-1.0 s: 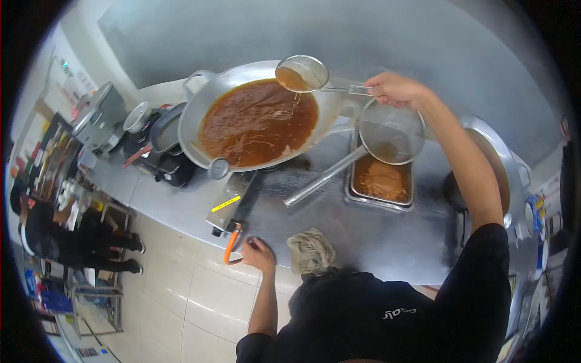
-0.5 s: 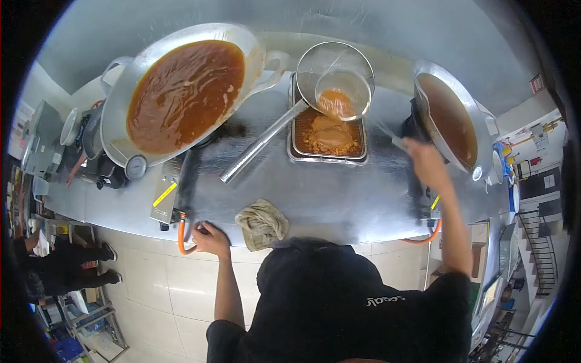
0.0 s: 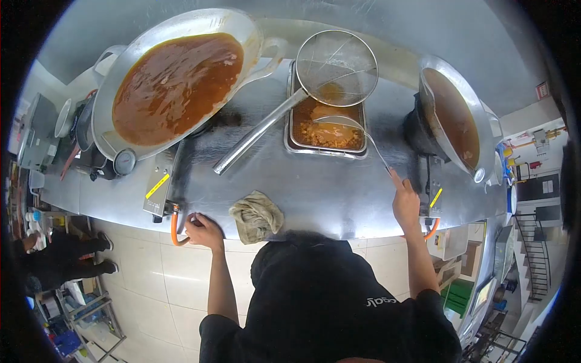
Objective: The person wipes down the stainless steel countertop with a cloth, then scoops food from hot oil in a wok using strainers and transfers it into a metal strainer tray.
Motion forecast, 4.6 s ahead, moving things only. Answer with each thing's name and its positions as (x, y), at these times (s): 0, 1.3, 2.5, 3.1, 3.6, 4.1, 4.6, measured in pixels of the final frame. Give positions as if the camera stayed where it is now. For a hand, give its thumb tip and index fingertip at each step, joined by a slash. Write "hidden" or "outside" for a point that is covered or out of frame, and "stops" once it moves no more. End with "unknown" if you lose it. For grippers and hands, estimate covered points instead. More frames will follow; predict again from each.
small fine-mesh skimmer with wire handle: (340, 125) (344, 99) (196, 19) (187, 97) (127, 112) (113, 82) (155, 55)
left hand: (198, 215)/(192, 216) (184, 236)/(189, 239) (180, 230)/(193, 230) stops
right hand: (402, 191)/(394, 170) (380, 166)/(382, 150) outside (190, 48)/(196, 54) (155, 72)/(156, 76) (158, 51)/(154, 54) (221, 29)/(211, 34)

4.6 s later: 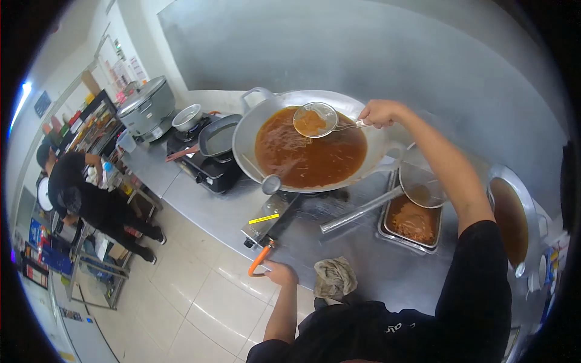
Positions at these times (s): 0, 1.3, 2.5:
small fine-mesh skimmer with wire handle: (316, 120) (430, 217) (432, 207)
right hand: (367, 124)/(358, 123) (467, 266)/(464, 246) (454, 264)/(454, 250)

